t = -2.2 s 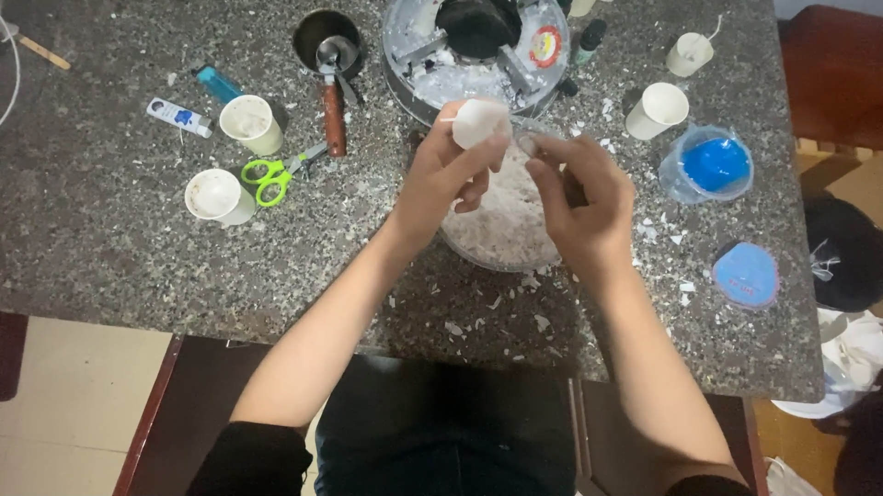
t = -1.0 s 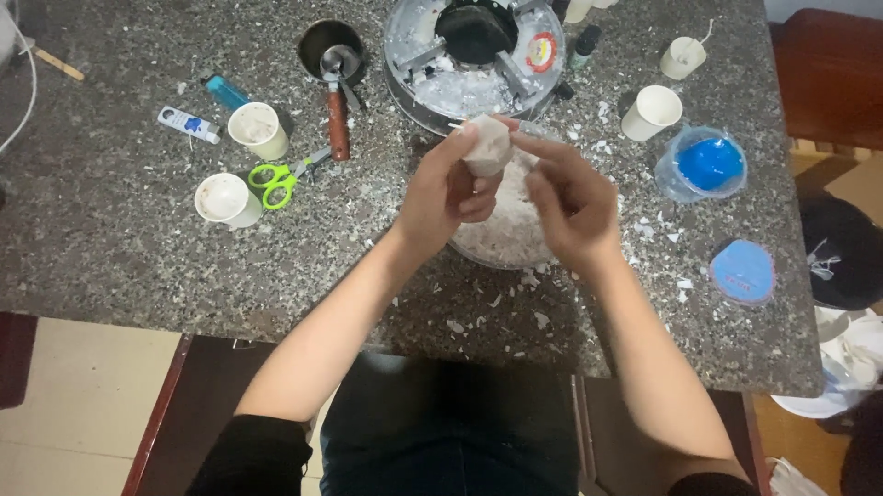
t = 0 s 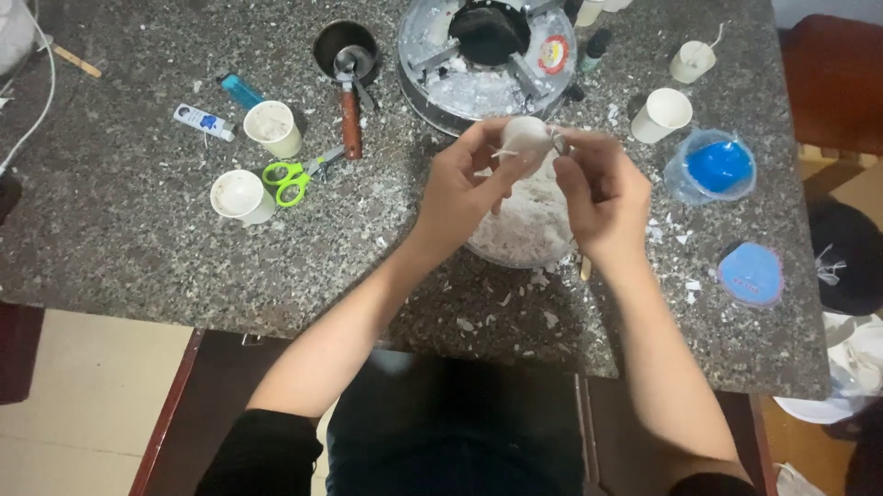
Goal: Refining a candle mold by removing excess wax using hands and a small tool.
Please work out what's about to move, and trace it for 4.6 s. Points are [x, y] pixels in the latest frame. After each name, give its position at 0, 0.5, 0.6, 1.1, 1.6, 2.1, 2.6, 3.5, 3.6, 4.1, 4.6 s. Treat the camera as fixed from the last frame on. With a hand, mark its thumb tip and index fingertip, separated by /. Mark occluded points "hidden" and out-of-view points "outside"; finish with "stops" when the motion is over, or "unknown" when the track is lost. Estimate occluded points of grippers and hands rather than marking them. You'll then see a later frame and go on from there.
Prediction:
small metal blade: [559, 143] [551, 149] [564, 141] [543, 155] [548, 149] [557, 145] [546, 148] [545, 155] [545, 161] [565, 151] [559, 146]
left hand: [527, 161]/[522, 130] [527, 164]/[525, 127] [530, 170]/[529, 130] [513, 151]/[524, 98] [518, 151]/[529, 110] [523, 153]/[535, 116] [514, 159]/[527, 115] [517, 163]/[528, 121] [518, 167]/[530, 124] [525, 163]/[538, 130] [525, 167]/[540, 127]
right hand: [564, 157]/[560, 135] [553, 163]/[554, 121] [572, 158]/[565, 125] [558, 169]/[553, 117] [559, 165]/[549, 129] [576, 152]/[558, 153] [565, 157]/[547, 159] [562, 162]/[542, 173] [557, 165]/[538, 179] [584, 152]/[562, 164] [578, 152]/[562, 166]

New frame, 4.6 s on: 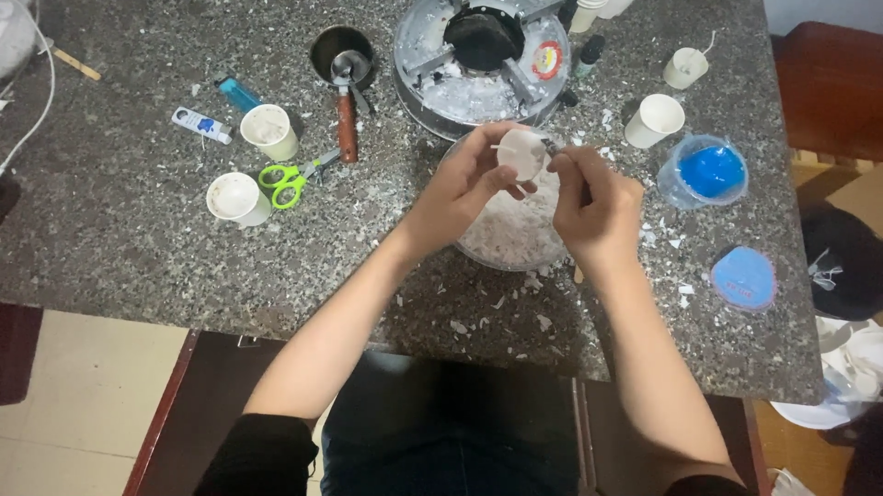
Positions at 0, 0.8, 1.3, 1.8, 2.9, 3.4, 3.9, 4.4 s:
small metal blade: [550, 149] [548, 150] [542, 155] [539, 166] [534, 180] [543, 158] [535, 170] [537, 168]
left hand: [515, 169]/[530, 130] [526, 184]/[526, 129] [512, 174]/[521, 139] [511, 178]/[525, 142] [518, 181]/[530, 163] [505, 160]/[518, 134] [494, 154]/[524, 120] [506, 165]/[527, 125]
right hand: [568, 155]/[553, 168] [566, 158]/[553, 168] [554, 159]/[541, 176] [548, 171]/[536, 190] [549, 183]/[540, 222] [556, 167]/[540, 184] [542, 181]/[544, 132] [547, 178]/[541, 154]

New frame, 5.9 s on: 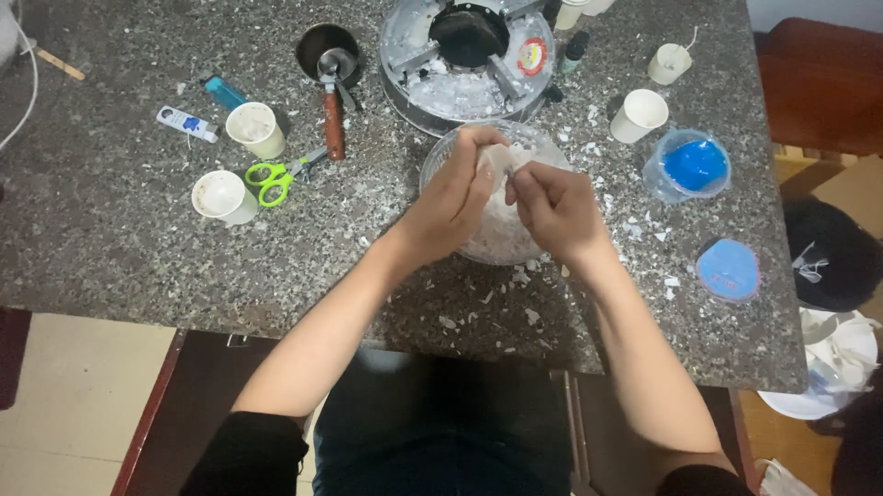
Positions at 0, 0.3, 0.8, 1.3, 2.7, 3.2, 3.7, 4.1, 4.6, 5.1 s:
small metal blade: [509, 172] [515, 164] [511, 162] [526, 157] [499, 176] [512, 158] [520, 156] [514, 165] [512, 173] [517, 157]
left hand: [488, 167]/[506, 150] [470, 148]/[497, 136] [473, 151]/[485, 135] [479, 151]/[507, 135] [478, 150]/[495, 140] [490, 153]/[495, 123] [495, 169]/[497, 142] [487, 163]/[502, 144] [485, 161]/[492, 146] [478, 153]/[489, 142]
right hand: [522, 173]/[504, 201] [525, 165]/[502, 193] [525, 179]/[507, 180] [539, 165]/[523, 164] [509, 182]/[491, 203] [519, 168]/[508, 171] [530, 164]/[519, 168] [518, 172]/[508, 179] [527, 178]/[506, 202] [521, 166]/[513, 175]

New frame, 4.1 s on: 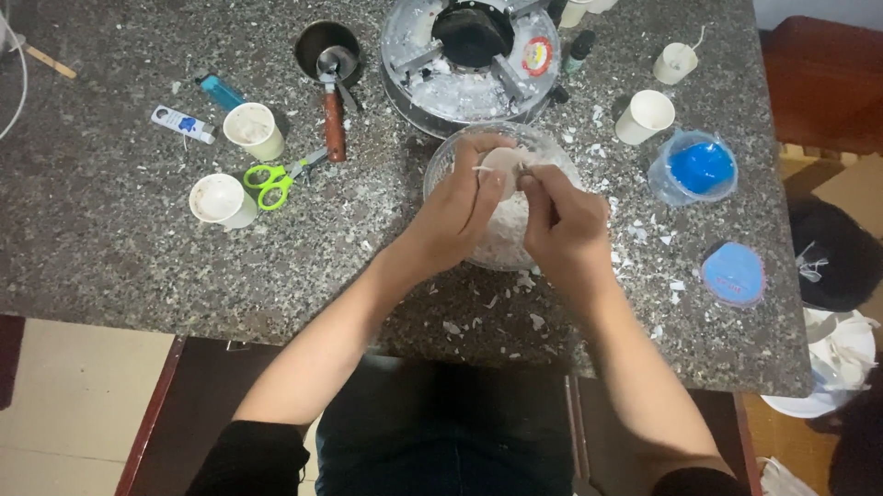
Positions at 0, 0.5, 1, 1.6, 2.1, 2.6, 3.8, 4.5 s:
small white wax candle with wick: [501, 168] [505, 172] [498, 161] [501, 167] [508, 167] [481, 155] hidden [478, 168]
small metal blade: [521, 171] [519, 179] [525, 162] [523, 173] [520, 172] [516, 170] hidden [549, 149]
left hand: [495, 171]/[510, 150] [492, 168]/[499, 152] [486, 159]/[497, 148] [490, 172]/[504, 158] [497, 175]/[511, 158] [472, 147]/[489, 139] [579, 219]/[550, 180] [710, 318]/[704, 298]
right hand: [526, 178]/[515, 185] [534, 184]/[513, 208] [529, 172]/[520, 180] [531, 179]/[521, 193] [534, 177]/[523, 219] [535, 176]/[521, 220] [548, 166]/[545, 156] [568, 160]/[550, 164]

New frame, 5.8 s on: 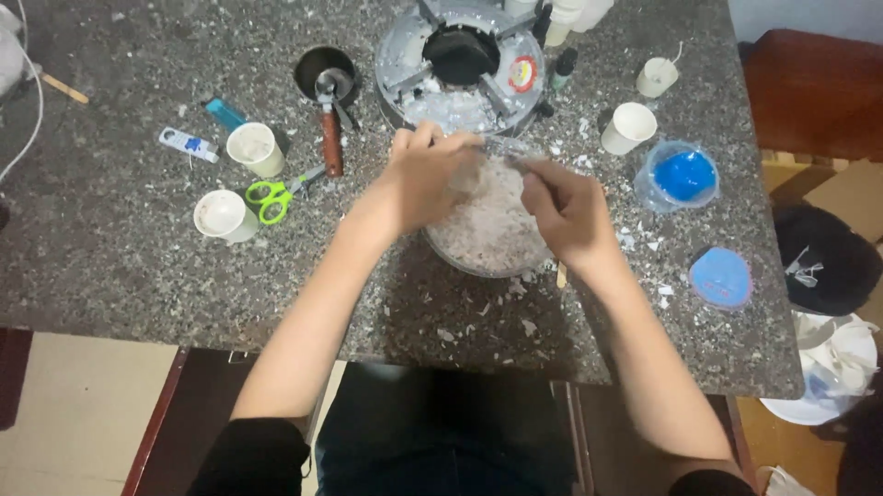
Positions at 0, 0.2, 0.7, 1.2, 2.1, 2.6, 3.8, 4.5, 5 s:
small white wax candle with wick: hidden hidden [481, 163] [494, 163] [486, 161] [485, 158] [494, 172] [495, 173] [500, 177]
small metal blade: [515, 163] [504, 157] [508, 177] [524, 171] [510, 183] [510, 171] [517, 188] [518, 176] [518, 186]
left hand: [456, 197]/[470, 171] [465, 193]/[462, 154] [501, 189]/[499, 134] [503, 192]/[497, 134] [504, 191]/[495, 132] [508, 186]/[481, 133] [507, 191]/[500, 142] [510, 199]/[503, 147] [513, 200]/[506, 149]
right hand: [526, 183]/[511, 172] [512, 173]/[496, 161] [516, 194]/[511, 148] [534, 186]/[522, 159] [520, 195]/[512, 157] [521, 190]/[511, 156] [528, 187]/[516, 221] [530, 185]/[522, 197] [529, 188]/[514, 214]

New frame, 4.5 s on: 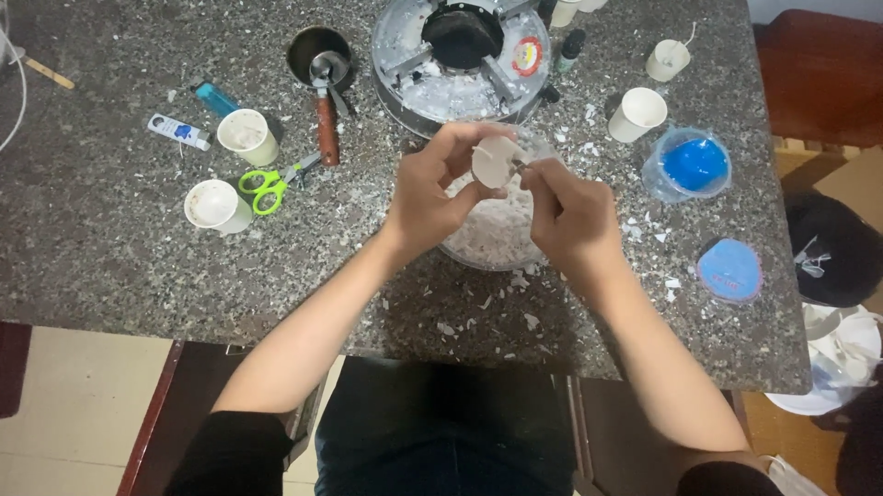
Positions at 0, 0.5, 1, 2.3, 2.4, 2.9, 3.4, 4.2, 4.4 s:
small metal blade: [519, 164] [519, 175] [519, 161] [513, 164] [512, 166] [514, 166] [514, 176] [519, 169] [534, 149]
left hand: [511, 189]/[503, 134] [514, 191]/[507, 136] [514, 187]/[504, 131] [490, 170]/[499, 122] [492, 172]/[497, 119] [506, 178]/[502, 121] [513, 187]/[516, 133] [515, 186]/[504, 123] [509, 175]/[503, 118]
right hand: [532, 174]/[523, 187] [531, 178]/[515, 204] [531, 165]/[527, 177] [519, 177]/[516, 175] [521, 177]/[516, 178] [520, 173]/[519, 177] [517, 185]/[514, 193] [536, 172]/[506, 195] [555, 158]/[536, 174]

